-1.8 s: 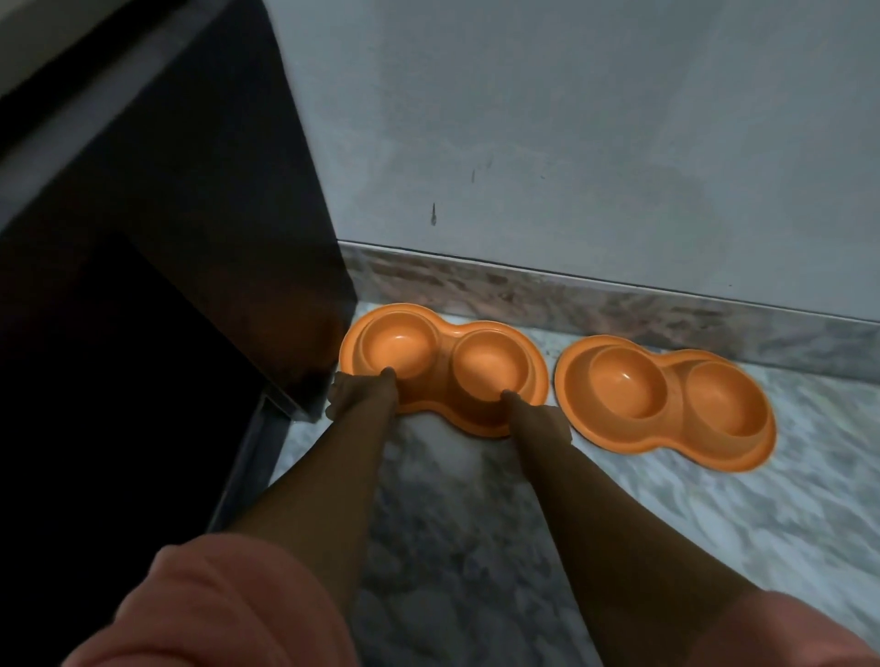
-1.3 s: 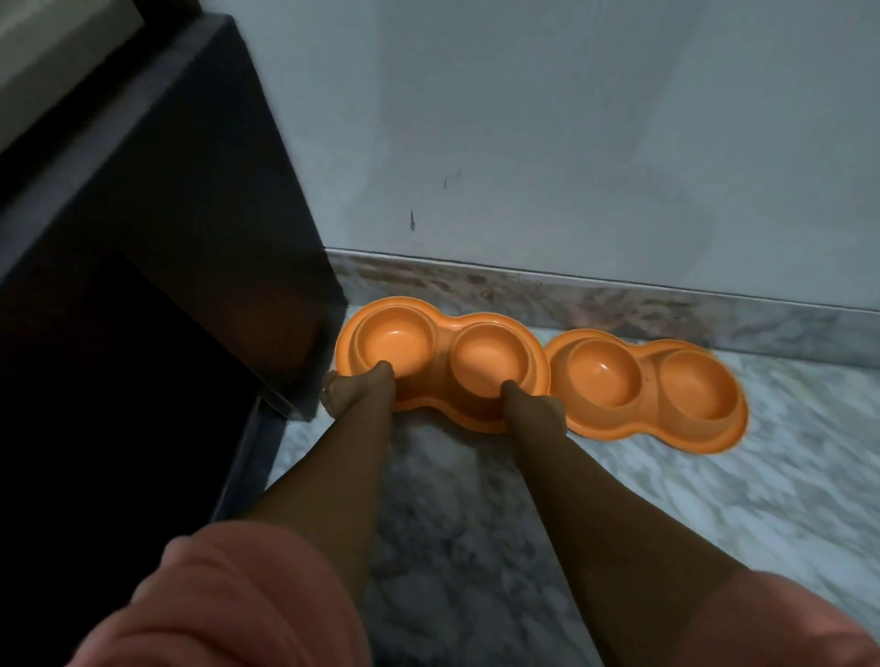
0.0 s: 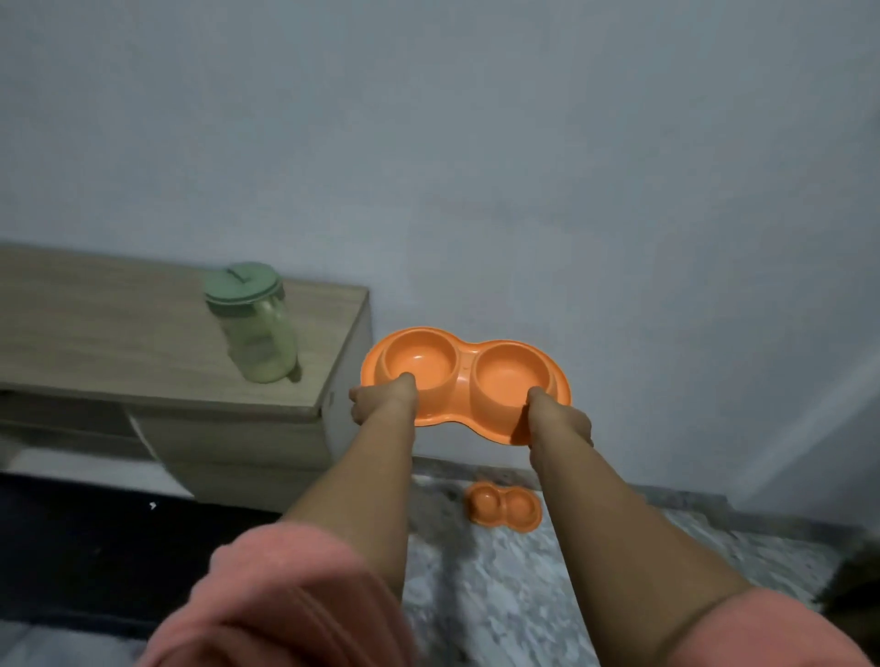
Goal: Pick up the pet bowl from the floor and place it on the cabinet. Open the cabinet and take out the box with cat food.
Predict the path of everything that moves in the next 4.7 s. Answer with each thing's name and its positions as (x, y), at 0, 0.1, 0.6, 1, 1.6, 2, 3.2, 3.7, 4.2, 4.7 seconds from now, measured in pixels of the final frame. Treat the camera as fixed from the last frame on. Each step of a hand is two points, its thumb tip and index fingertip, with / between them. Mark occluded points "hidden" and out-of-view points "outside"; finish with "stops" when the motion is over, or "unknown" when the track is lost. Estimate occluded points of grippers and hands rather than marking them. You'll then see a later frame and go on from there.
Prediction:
orange double pet bowl: (465, 384) (446, 387) (166, 404) (18, 383) (94, 337) (133, 334) (146, 340) stops
left hand: (404, 380)/(372, 392) (385, 385)/(351, 398) (72, 422)/(42, 439) outside (25, 340)/(8, 358) (79, 333)/(70, 357) (50, 377)/(53, 364) (23, 428)/(57, 370) (28, 432)/(59, 370) (37, 435)/(60, 373)
right hand: (523, 392)/(543, 418) (509, 394)/(530, 420) (235, 398)/(292, 417) (68, 382)/(141, 407) (139, 336)/(177, 359) (173, 334)/(203, 357) (169, 372)/(193, 387) (91, 454)/(113, 430) (92, 447)/(116, 421) (57, 464)/(80, 416)

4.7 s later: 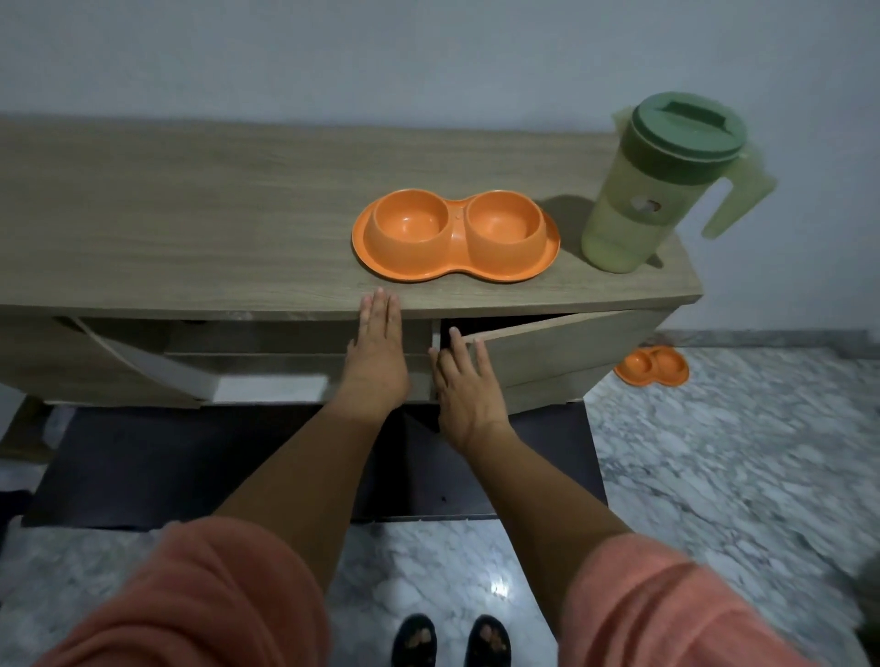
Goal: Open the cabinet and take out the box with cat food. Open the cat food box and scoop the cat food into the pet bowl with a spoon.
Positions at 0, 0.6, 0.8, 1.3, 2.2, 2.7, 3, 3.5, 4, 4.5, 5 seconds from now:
wooden cabinet door: (557, 358) (620, 373) (620, 418) (672, 430) (695, 441) stops
clear plastic cat food box: hidden hidden hidden hidden (515, 324) (515, 324) (515, 327) (514, 329) (532, 389) (562, 375) (485, 174)
clear lid with blue rim and label: hidden hidden hidden hidden (521, 303) (521, 303) (522, 303) (519, 299) (536, 365) (569, 340) (491, 120)
left hand: (391, 367)/(385, 290) (417, 373)/(416, 294) (420, 375)/(416, 295) (452, 372)/(433, 307) (501, 382)/(473, 353) (490, 358)/(465, 336) (488, 329)/(475, 327) (485, 321)/(482, 320) (497, 384)/(496, 381) (491, 369)/(503, 372) (401, 114)/(405, 139)
right hand: (435, 396)/(432, 339) (538, 416)/(568, 380) (590, 424)/(638, 398) (650, 431)/(716, 403) (559, 400)/(589, 371) (551, 368)/(579, 348) (557, 341)/(574, 327) (559, 331)/(570, 322) (575, 392)/(584, 384) (648, 379)/(655, 371) (556, 134)/(569, 161)

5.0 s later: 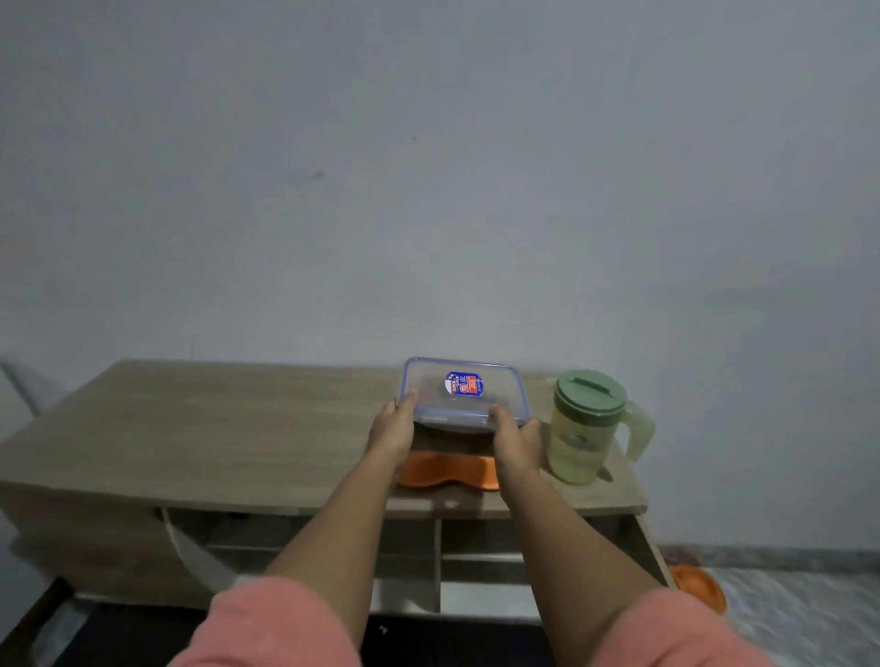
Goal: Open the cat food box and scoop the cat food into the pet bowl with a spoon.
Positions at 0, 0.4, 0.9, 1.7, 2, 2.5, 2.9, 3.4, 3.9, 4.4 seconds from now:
clear plastic cat food box: (459, 419) (450, 376) (448, 376) (449, 383) (444, 378) (453, 374) (452, 375) (440, 369) stops
clear lid with blue rim and label: (463, 389) (452, 358) (450, 364) (452, 375) (448, 370) (453, 372) (454, 376) (453, 359) (357, 382) (340, 429)
left hand: (413, 391)/(416, 398) (416, 364)/(418, 374) (420, 363)/(423, 369) (401, 356)/(395, 372) (429, 335)/(424, 343) (451, 349)/(452, 348) (453, 352)/(453, 350) (457, 316)/(442, 321) (338, 351)/(330, 367) (309, 411)/(305, 420)
right hand: (492, 404)/(506, 414) (472, 364)/(483, 369) (467, 364)/(477, 372) (495, 351)/(496, 369) (475, 363)/(487, 393) (463, 368)/(460, 377) (464, 370)/(465, 380) (466, 354)/(479, 385) (374, 359)/(381, 367) (347, 399)/(356, 412)

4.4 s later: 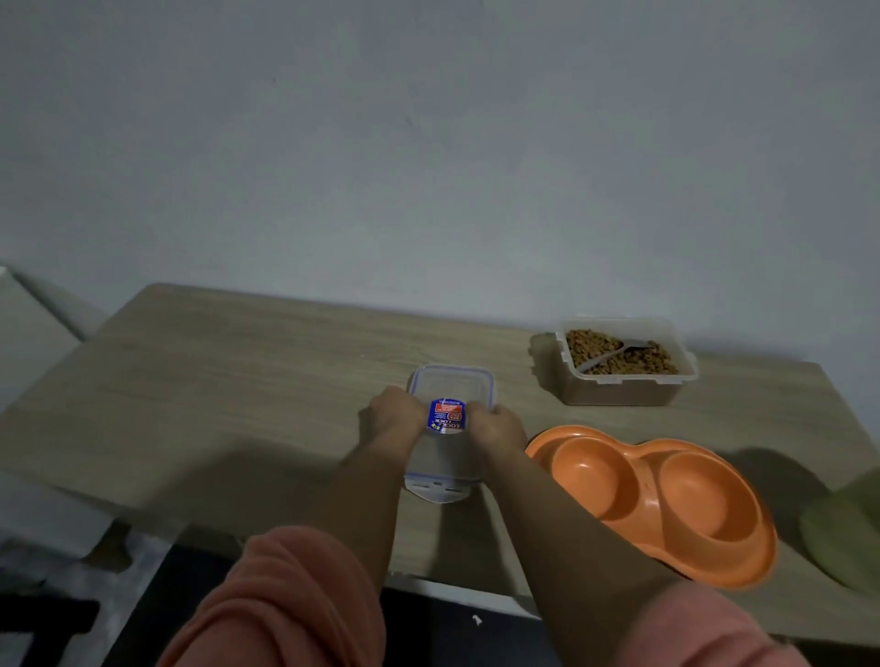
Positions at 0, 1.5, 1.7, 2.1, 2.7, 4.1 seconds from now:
clear plastic cat food box: (623, 364) (630, 354) (629, 354) (617, 352) (651, 377) (551, 428)
clear lid with blue rim and label: (447, 424) (407, 416) stops
metal spoon: (613, 353) (653, 334) (665, 331) (674, 312) (771, 329) (636, 380)
left hand: (408, 404)/(399, 410) (559, 340)/(557, 358) (561, 332)/(560, 348) (560, 325)/(551, 331) (550, 336)/(536, 330) (473, 445)/(440, 426)
right hand: (472, 401)/(478, 412) (586, 375)/(579, 340) (612, 355)/(607, 334) (688, 298)/(673, 298) (870, 258)/(804, 287) (713, 354)/(682, 370)

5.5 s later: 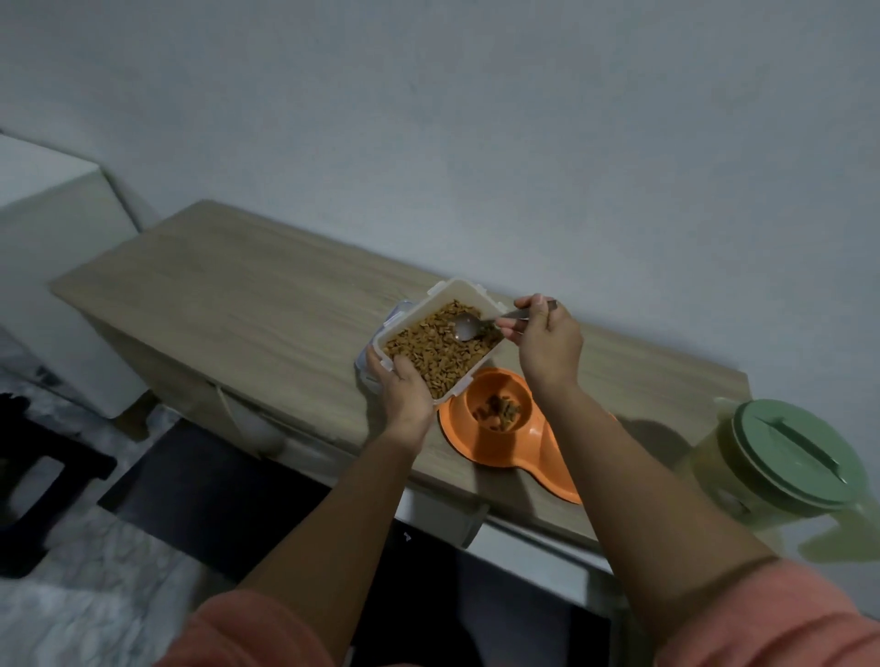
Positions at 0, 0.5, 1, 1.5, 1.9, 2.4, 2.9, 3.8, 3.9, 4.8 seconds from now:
metal spoon: (498, 320) (489, 342) (516, 341) (567, 369) (572, 335) (492, 334) (489, 347) (532, 345) (556, 352) (512, 303)
left hand: (397, 358)/(369, 342) (395, 358)/(373, 336) (391, 355)/(368, 342) (394, 353)/(371, 344) (390, 355)/(366, 342) (388, 353)/(364, 335) (397, 350)/(371, 330) (401, 350)/(378, 334) (397, 349)/(377, 333) (393, 340)/(376, 323)
right hand: (541, 297)/(516, 305) (532, 325)/(507, 331) (567, 337)/(546, 335) (617, 355)/(586, 357) (624, 322)/(591, 324) (528, 321)/(503, 322) (522, 330)/(496, 333) (582, 345)/(566, 338) (602, 352)/(585, 346) (476, 326)/(471, 309)

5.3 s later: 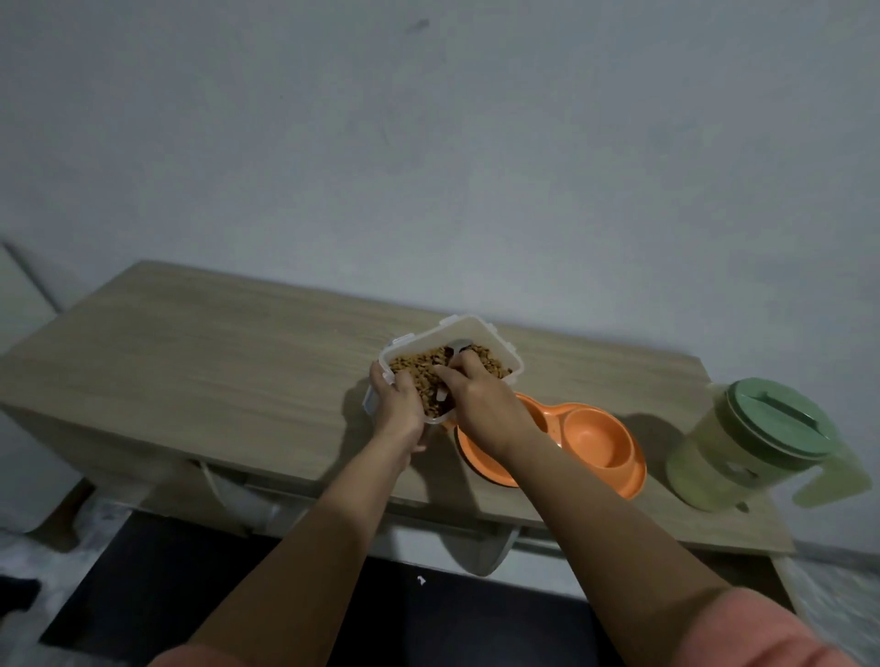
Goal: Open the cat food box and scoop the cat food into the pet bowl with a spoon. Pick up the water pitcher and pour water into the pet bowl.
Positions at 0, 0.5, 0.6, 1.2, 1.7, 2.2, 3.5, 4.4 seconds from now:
clear plastic cat food box: (447, 369) (450, 367) (451, 369) (545, 335) (546, 336) (544, 335) (616, 362) (616, 362)
metal spoon: (452, 358) (445, 374) (546, 327) stops
green lidded water pitcher: (749, 444) (749, 444) (749, 444) (749, 444) (749, 444) (749, 444) (740, 447) (708, 441)
left hand: (400, 372)/(381, 358) (404, 369)/(392, 356) (411, 361)/(400, 351) (508, 303)/(502, 313) (507, 313)/(502, 322) (510, 310)/(503, 323) (599, 501)/(571, 473) (572, 551)/(559, 489)
right hand: (440, 404)/(434, 357) (454, 393)/(448, 354) (493, 360)/(490, 333) (607, 344)/(596, 350) (605, 340)/(597, 343) (603, 334)/(593, 342) (818, 428)/(822, 410) (778, 448)/(774, 427)

